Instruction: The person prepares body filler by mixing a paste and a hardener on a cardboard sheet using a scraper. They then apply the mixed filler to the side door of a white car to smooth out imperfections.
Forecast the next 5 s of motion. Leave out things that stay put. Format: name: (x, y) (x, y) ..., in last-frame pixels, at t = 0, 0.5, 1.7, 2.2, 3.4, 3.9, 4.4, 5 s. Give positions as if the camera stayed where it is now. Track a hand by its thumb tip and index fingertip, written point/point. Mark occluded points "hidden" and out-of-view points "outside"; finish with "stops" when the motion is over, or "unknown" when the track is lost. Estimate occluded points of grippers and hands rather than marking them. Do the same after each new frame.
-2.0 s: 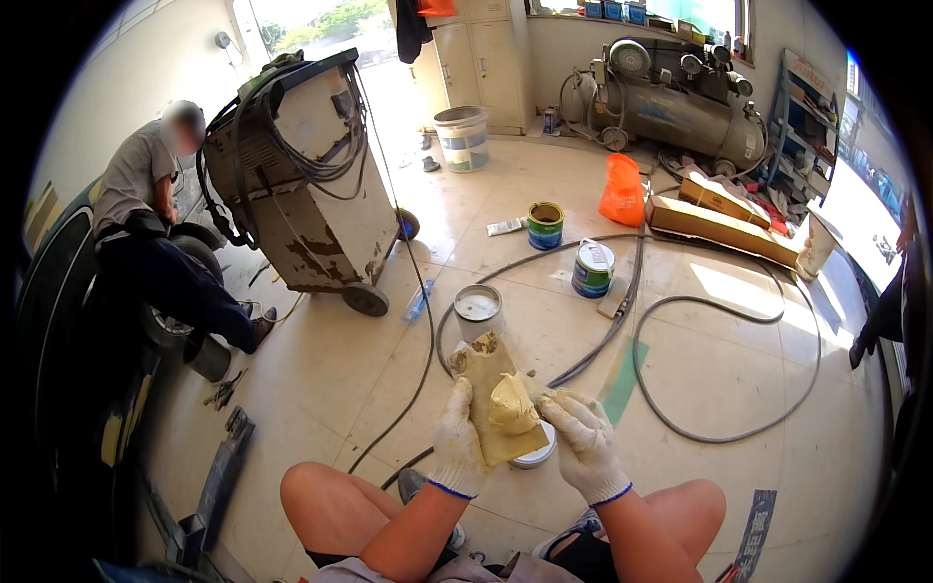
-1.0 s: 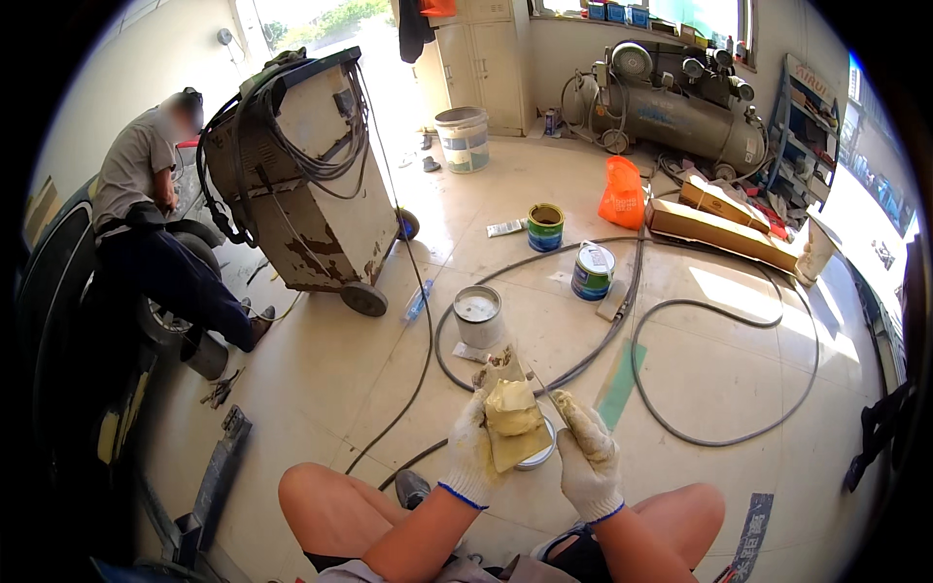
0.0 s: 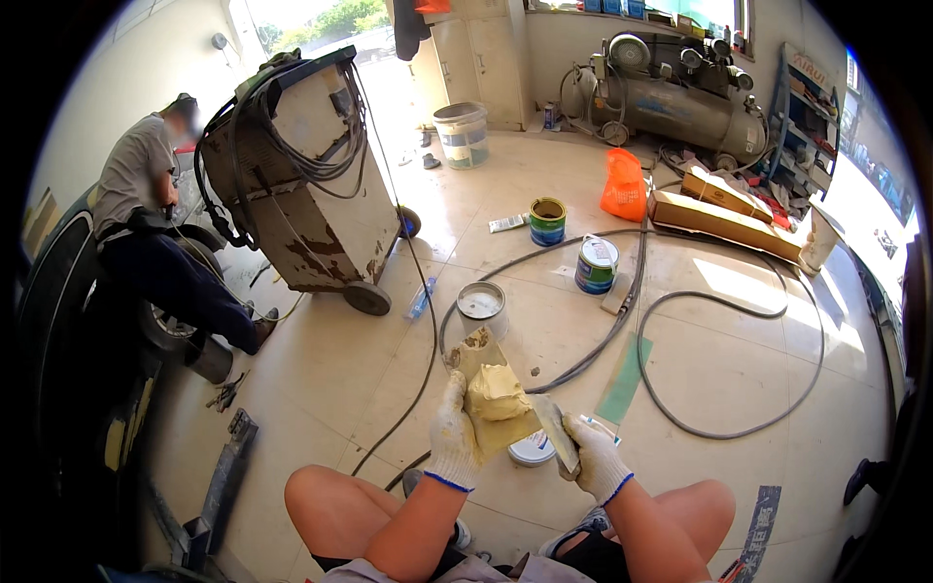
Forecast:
yellowish rectangular mixing sheet: (493, 392) (482, 378) (494, 393) (459, 381) (523, 409) (523, 404) (509, 404) (539, 407)
stained metal scraper: (555, 434) (545, 397) (610, 368) (613, 375) (593, 380) (556, 411) (569, 394) (576, 403)
left hand: (459, 375)/(491, 362) (474, 400)/(469, 370) (471, 403)/(480, 385) (447, 405)/(464, 392) (496, 397)/(509, 392) (497, 388)/(517, 381) (490, 393)/(520, 385) (507, 396)/(539, 391)
right hand: (570, 412)/(559, 426) (551, 419)/(541, 412) (618, 392)/(604, 378) (621, 399)/(607, 384) (583, 409)/(585, 379) (564, 429)/(560, 396) (574, 421)/(573, 394) (573, 421)/(570, 394)

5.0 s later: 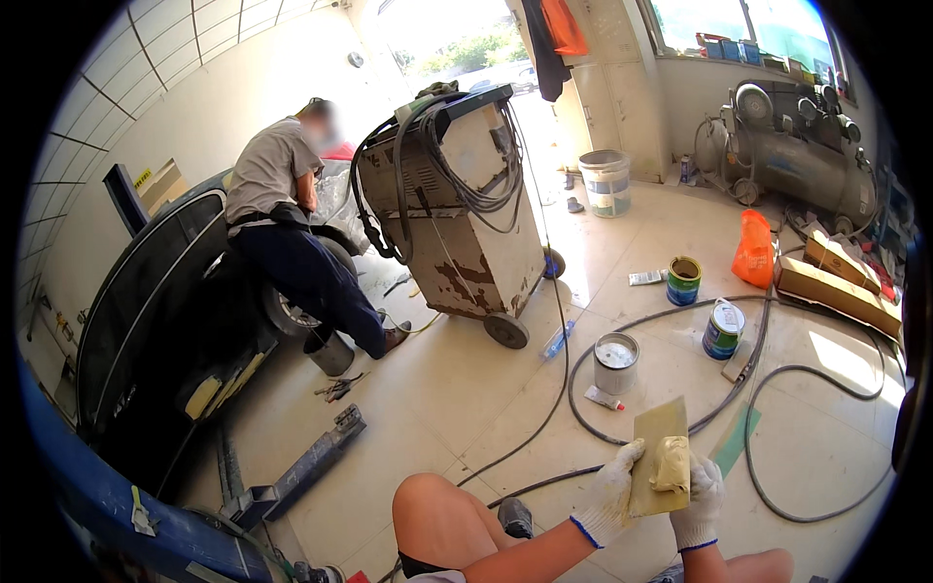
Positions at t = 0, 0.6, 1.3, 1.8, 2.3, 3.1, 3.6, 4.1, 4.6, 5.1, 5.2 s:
yellowish rectangular mixing sheet: (660, 458) (640, 438) (560, 418) (607, 411) (657, 425) (635, 454) (631, 449) (596, 410) (603, 412) (603, 420) (605, 422)
stained metal scraper: (692, 459) (700, 452) (590, 380) (641, 375) (695, 389) (670, 424) (664, 418) (606, 375) (615, 376) (570, 406) (572, 408)
white and blue hardener tube: hidden hidden (691, 494) (711, 492) (656, 504) (618, 525) (619, 525) (648, 477) (658, 467) (649, 465) (649, 465)
left hand: (637, 443)/(664, 444) (617, 423)/(644, 424) (543, 388)/(567, 399) (578, 393)/(596, 403) (643, 398)/(665, 411) (624, 431)/(641, 439) (620, 426)/(635, 432) (579, 398)/(597, 398) (577, 397)/(588, 399) (583, 408)/(591, 408) (587, 410)/(595, 410)
right hand: (685, 476)/(690, 450) (700, 472)/(695, 461) (710, 489)/(717, 481) (696, 498)/(701, 493) (661, 479)/(643, 475) (602, 508)/(605, 506) (606, 511)/(607, 505) (650, 485)/(652, 464) (657, 463)/(655, 454) (637, 472)/(657, 475) (636, 472)/(656, 475)

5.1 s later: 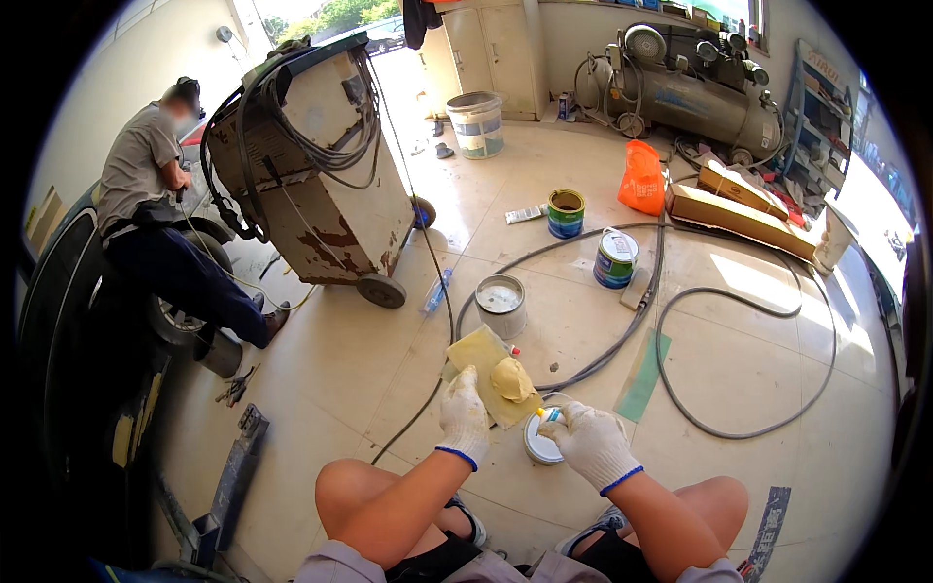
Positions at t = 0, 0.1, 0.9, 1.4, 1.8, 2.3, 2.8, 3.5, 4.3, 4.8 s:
yellowish rectangular mixing sheet: (493, 376) (496, 378) (502, 381) (503, 381) (506, 378) (473, 365) (517, 396) (520, 398) (505, 392) (487, 399)
stained metal scraper: (453, 367) (455, 370) (464, 368) (464, 369) (468, 360) (502, 328) (559, 357) (562, 361) (539, 348) (520, 344)
white and blue hardener tube: (555, 417) (555, 418) (549, 420) (551, 423) (552, 429) (518, 433) (545, 488) (538, 476) (539, 479) (549, 438)
left hand: (468, 367)/(478, 365) (472, 369)/(482, 367) (484, 373)/(496, 373) (486, 374)/(500, 374) (488, 371)/(501, 369) (455, 350)/(481, 361) (493, 366)/(522, 375) (493, 369)/(522, 374) (476, 365)/(505, 365) (461, 371)/(493, 372)
right hand: (543, 428)/(567, 425) (542, 428)/(566, 426) (538, 430)/(554, 427) (539, 431)/(551, 424) (542, 437)/(558, 438) (517, 441)/(522, 432) (523, 456)/(506, 457) (519, 455)/(513, 455) (525, 455)/(518, 460) (554, 407)/(553, 396)

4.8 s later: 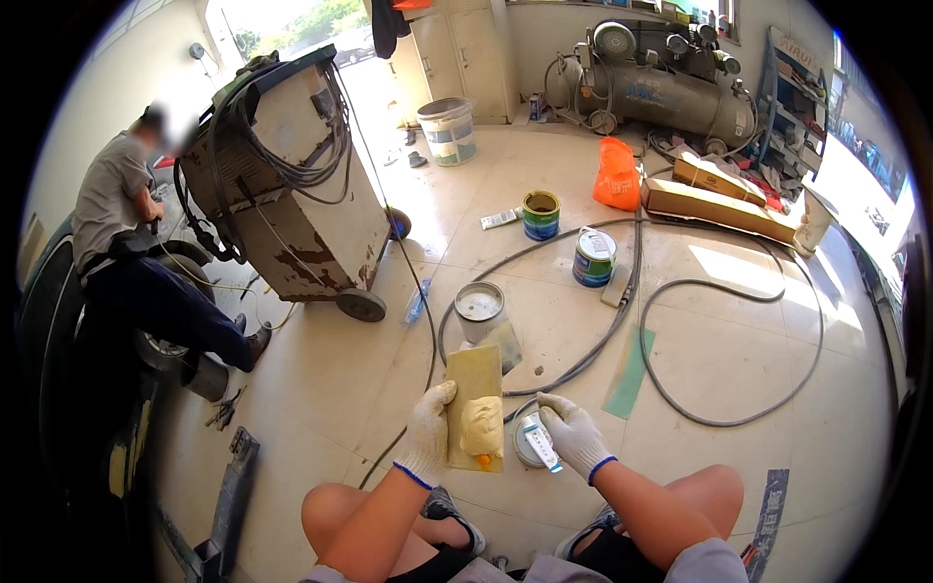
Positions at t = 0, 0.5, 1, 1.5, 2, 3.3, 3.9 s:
yellowish rectangular mixing sheet: (475, 408) (506, 399) (486, 382) (484, 365) (528, 395) (471, 363) (508, 419)
stained metal scraper: (504, 351) (584, 368) (555, 383) (525, 421) (557, 399) (539, 445) (566, 405)
white and blue hardener tube: (541, 442) (538, 464) stops
left hand: (447, 382)/(479, 381) (479, 383)/(502, 378) (454, 370)/(471, 371) (452, 350)/(469, 353) (489, 390)/(521, 371) (430, 342)/(463, 342) (466, 395)/(496, 386)
right hand: (544, 411)/(542, 400) (594, 373)/(585, 362) (577, 403)/(558, 380) (542, 445)/(525, 421) (564, 402)/(543, 391) (583, 456)/(532, 450) (582, 432)/(549, 433)

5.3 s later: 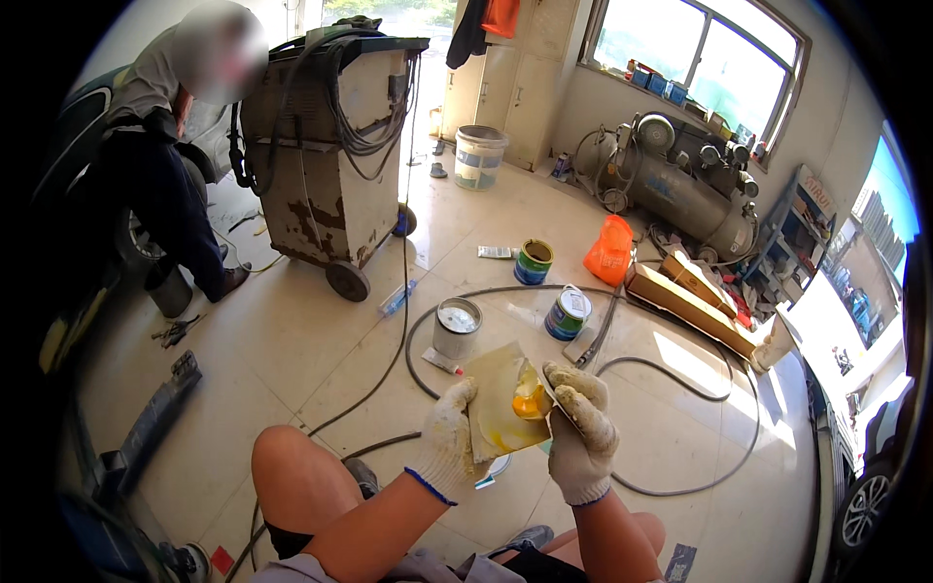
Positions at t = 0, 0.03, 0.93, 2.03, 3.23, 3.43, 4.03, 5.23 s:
yellowish rectangular mixing sheet: (506, 404) (513, 406) (495, 405) (480, 414) (455, 324) (528, 401) (496, 404) (496, 392)
stained metal scraper: (557, 401) (544, 398) (526, 416) (536, 441) (557, 404) (568, 391) (551, 433) (573, 388)
left hand: (470, 381)/(499, 374) (473, 382)/(504, 375) (480, 373)/(491, 381) (469, 379)/(485, 391) (437, 310)/(465, 314) (494, 378)/(521, 374) (484, 370)/(500, 380) (456, 368)/(485, 359)
right hand: (547, 413)/(549, 393) (548, 415)/(547, 395) (556, 443)/(527, 420) (544, 453)/(523, 444) (584, 417)/(561, 395) (585, 420)/(582, 393) (554, 448)/(543, 436) (568, 408)/(569, 384)

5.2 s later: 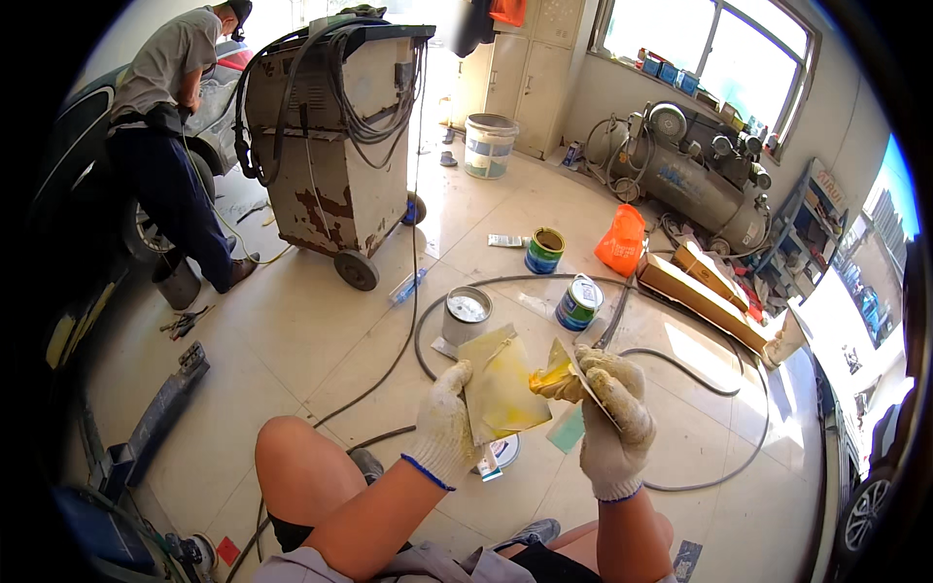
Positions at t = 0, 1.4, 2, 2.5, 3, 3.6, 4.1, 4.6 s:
yellowish rectangular mixing sheet: (503, 385) (507, 329) (523, 404) (499, 398) (514, 373) (519, 370) (530, 398) (518, 408)
stained metal scraper: (582, 382) (547, 420) (602, 405) (537, 445) (518, 416) (582, 357) (578, 410) (567, 406)
left hand: (462, 360)/(492, 350) (474, 297)/(492, 311) (492, 371)/(523, 373) (479, 365)/(491, 377) (503, 350)/(515, 372) (473, 343)/(499, 337) (493, 374)/(527, 371) (489, 380)/(527, 379)
right hand: (577, 403)/(578, 378) (569, 443)/(543, 417) (594, 421)/(587, 404) (561, 456)/(527, 446) (542, 430)/(517, 406) (579, 384)/(585, 357) (574, 421)/(584, 399) (574, 414)/(575, 391)

